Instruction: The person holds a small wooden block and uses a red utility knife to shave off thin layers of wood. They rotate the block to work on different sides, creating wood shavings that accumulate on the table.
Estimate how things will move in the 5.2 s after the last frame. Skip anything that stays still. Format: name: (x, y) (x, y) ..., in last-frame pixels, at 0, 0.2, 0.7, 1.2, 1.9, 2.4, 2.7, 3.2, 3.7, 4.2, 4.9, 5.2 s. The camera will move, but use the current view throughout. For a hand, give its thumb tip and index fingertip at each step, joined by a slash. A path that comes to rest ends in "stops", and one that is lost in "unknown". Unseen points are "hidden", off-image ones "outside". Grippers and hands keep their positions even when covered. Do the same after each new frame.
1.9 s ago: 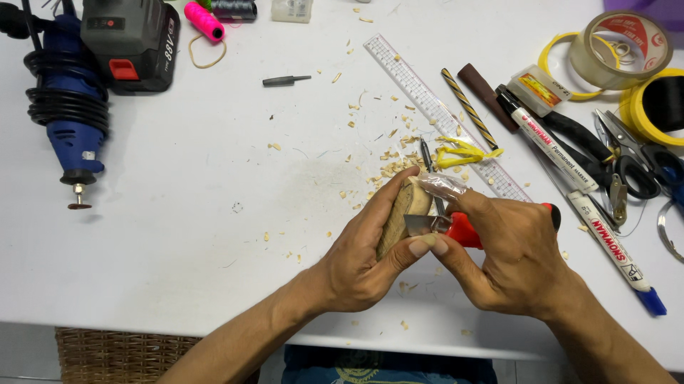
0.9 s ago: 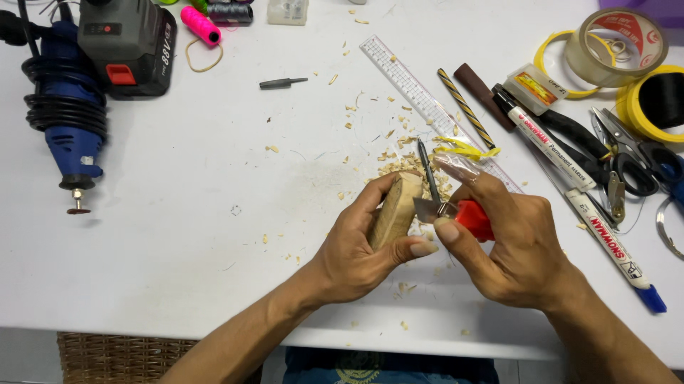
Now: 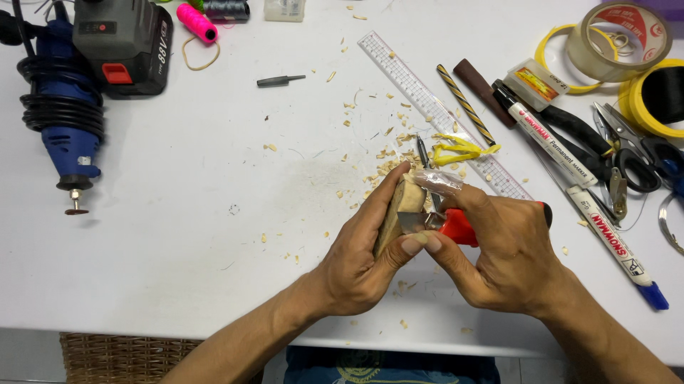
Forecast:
left hand: (416, 240)/(402, 164) (415, 235)/(404, 168) (419, 229)/(410, 168) (415, 236)/(406, 173) (416, 239)/(422, 170) (417, 238)/(408, 180) (424, 243)/(417, 186) (416, 240)/(399, 160) (414, 238)/(400, 177) (420, 242)/(403, 166) (417, 241)/(399, 179) (416, 236)/(400, 182)
right hand: (426, 238)/(431, 181) (425, 237)/(432, 181) (425, 231)/(430, 181) (424, 239)/(430, 184) (423, 240)/(436, 198) (424, 239)/(430, 202) (441, 223)/(434, 178) (433, 238)/(423, 179) (433, 237)/(420, 184) (436, 240)/(423, 181) (432, 238)/(419, 181) (434, 233)/(415, 191)

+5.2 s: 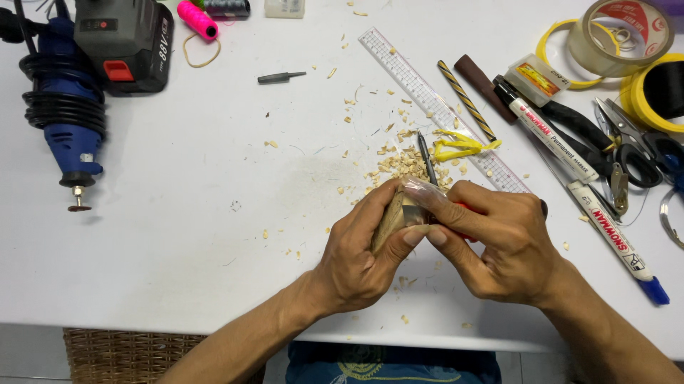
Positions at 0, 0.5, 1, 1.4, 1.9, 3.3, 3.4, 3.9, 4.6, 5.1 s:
small wooden block: (391, 219) (394, 214) (397, 215) (395, 216) (393, 218) (388, 215) (388, 215) (393, 205) (393, 212) (394, 213)
red utility knife: (462, 221) (459, 226) (461, 228) (460, 228) (462, 231) (458, 219) (458, 218) (456, 202) (462, 227) (463, 229)
left hand: (414, 233)/(398, 179) (414, 234)/(400, 161) (415, 235)/(400, 165) (414, 235)/(401, 171) (417, 236)/(400, 178) (411, 235)/(395, 178) (411, 230)/(396, 178) (419, 230)/(401, 165) (413, 229)/(403, 169) (415, 233)/(405, 172)
right hand: (432, 230)/(413, 188) (428, 231)/(420, 173) (432, 235)/(420, 177) (432, 232)/(418, 177) (434, 230)/(416, 183) (427, 225)/(413, 184) (425, 226)/(414, 185) (456, 209)/(441, 146) (433, 231)/(421, 177) (435, 233)/(420, 177)

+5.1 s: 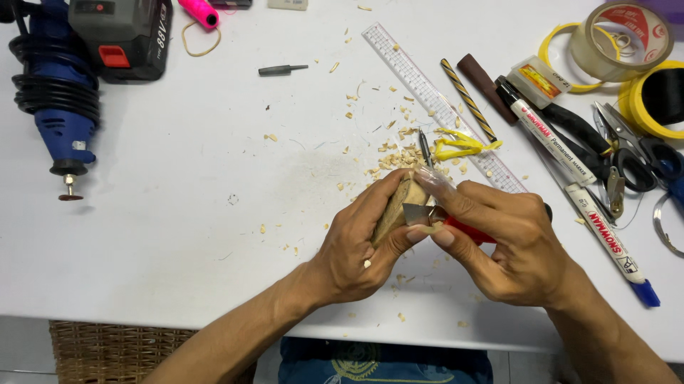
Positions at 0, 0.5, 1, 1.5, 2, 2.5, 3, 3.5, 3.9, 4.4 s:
small wooden block: (397, 210) (392, 211) (396, 204) (390, 228) (395, 184) (382, 186) (371, 184) (392, 210) (396, 213) (395, 216)
red utility knife: (466, 228) (464, 230) (484, 195) (480, 188) (494, 192) (466, 191) (477, 183) (467, 214) (469, 221) (468, 229)
left hand: (418, 230)/(409, 169) (416, 227)/(405, 175) (426, 230)/(414, 170) (410, 219)/(424, 208) (386, 195)/(398, 152) (397, 192)/(376, 146) (394, 186)/(364, 153) (415, 235)/(414, 173) (420, 232)/(412, 168) (418, 239)/(398, 182)
right hand: (437, 231)/(424, 175) (433, 230)/(422, 178) (462, 191)/(453, 133) (469, 186)/(448, 136) (472, 185)/(461, 139) (411, 203)/(478, 116) (459, 184)/(458, 158) (447, 223)/(439, 182) (443, 232)/(441, 187) (440, 238)/(435, 195)

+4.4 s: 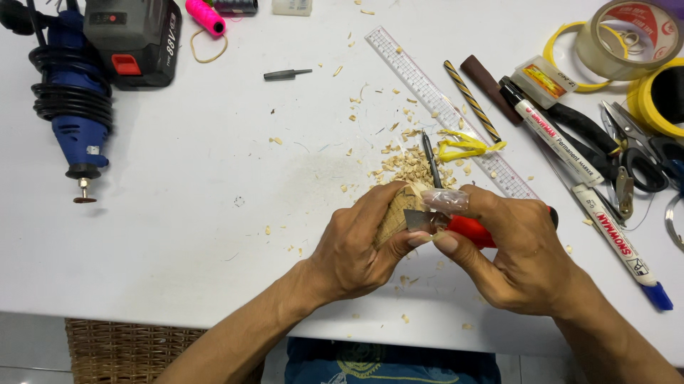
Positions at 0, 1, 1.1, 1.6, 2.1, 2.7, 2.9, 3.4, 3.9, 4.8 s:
small wooden block: (397, 217) (394, 212) (392, 211) (392, 218) (395, 209) (392, 241) (392, 245) (399, 192) (395, 196) (396, 199)
red utility knife: (470, 229) (465, 224) (464, 226) (466, 231) (462, 221) (476, 190) (474, 187) (481, 181) (488, 183) (461, 210)
left hand: (420, 239)/(400, 183) (418, 231)/(412, 173) (417, 231)/(412, 179) (420, 233)/(410, 190) (418, 229)/(418, 167) (411, 215)/(442, 207) (391, 219)/(451, 216) (409, 208)/(410, 153) (416, 211)/(393, 153) (414, 218)/(423, 159)
right hand: (442, 239)/(436, 195) (441, 235)/(435, 187) (441, 235)/(437, 192) (441, 235)/(431, 201) (440, 232)/(440, 191) (479, 193)/(464, 136) (473, 190)/(458, 139) (472, 182)/(461, 137) (470, 181)/(464, 140) (439, 219)/(437, 166)

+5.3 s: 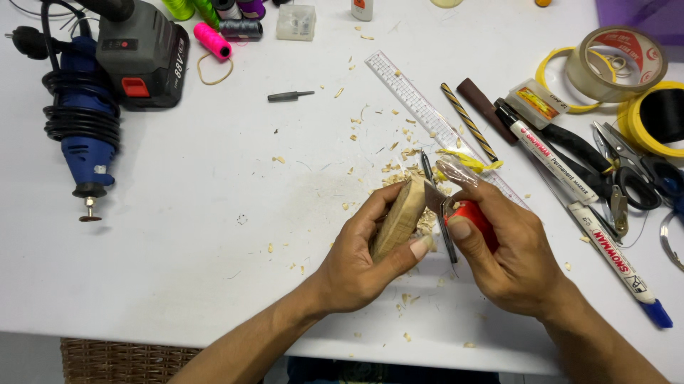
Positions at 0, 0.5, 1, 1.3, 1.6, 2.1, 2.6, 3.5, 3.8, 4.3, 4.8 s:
red utility knife: (472, 221) (470, 223) (463, 229) (455, 229) (452, 229) (456, 230) (459, 230) (456, 229) (457, 231) (460, 232) (475, 197)
left hand: (422, 243)/(420, 187) (409, 238)/(406, 173) (418, 232)/(411, 173) (414, 230)/(410, 187) (414, 229)/(416, 200) (418, 233)/(412, 183) (418, 233)/(414, 196) (419, 232)/(411, 198) (418, 235)/(415, 177) (419, 235)/(422, 196) (420, 232)/(411, 176)
right hand: (456, 223)/(445, 182) (448, 228)/(449, 202) (435, 237)/(439, 189) (431, 234)/(434, 187) (432, 235)/(436, 195) (436, 237)/(434, 180) (435, 239)/(434, 191) (433, 237)/(435, 183) (433, 239)/(437, 177) (438, 242)/(438, 178) (478, 192)/(456, 145)

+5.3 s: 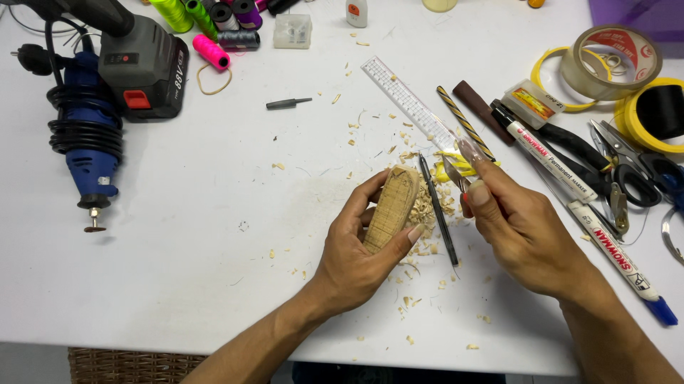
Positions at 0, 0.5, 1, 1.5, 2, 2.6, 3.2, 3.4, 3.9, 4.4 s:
small wooden block: (391, 210) (391, 218) (386, 207) (421, 203) (426, 233) (404, 199) (412, 202) (411, 201) (403, 204) (407, 206)
red utility knife: (472, 196) (481, 219) (456, 244) (513, 205) (512, 214) (460, 229) (460, 235) (458, 234) (454, 232) (488, 210)
left hand: (418, 231)/(392, 174) (392, 210)/(401, 167) (394, 210)/(372, 165) (336, 175)/(384, 190) (421, 249)/(435, 245) (416, 252)/(398, 165) (416, 241)/(409, 175) (414, 240)/(409, 179) (417, 235)/(409, 183) (424, 239)/(417, 185)
right hand: (474, 189)/(460, 207) (444, 225)/(445, 162) (407, 259)/(425, 162) (470, 200)/(486, 122) (465, 219)/(480, 130) (432, 234)/(453, 158) (428, 242)/(451, 166) (427, 239)/(451, 167) (425, 233)/(449, 167) (466, 203)/(486, 153)

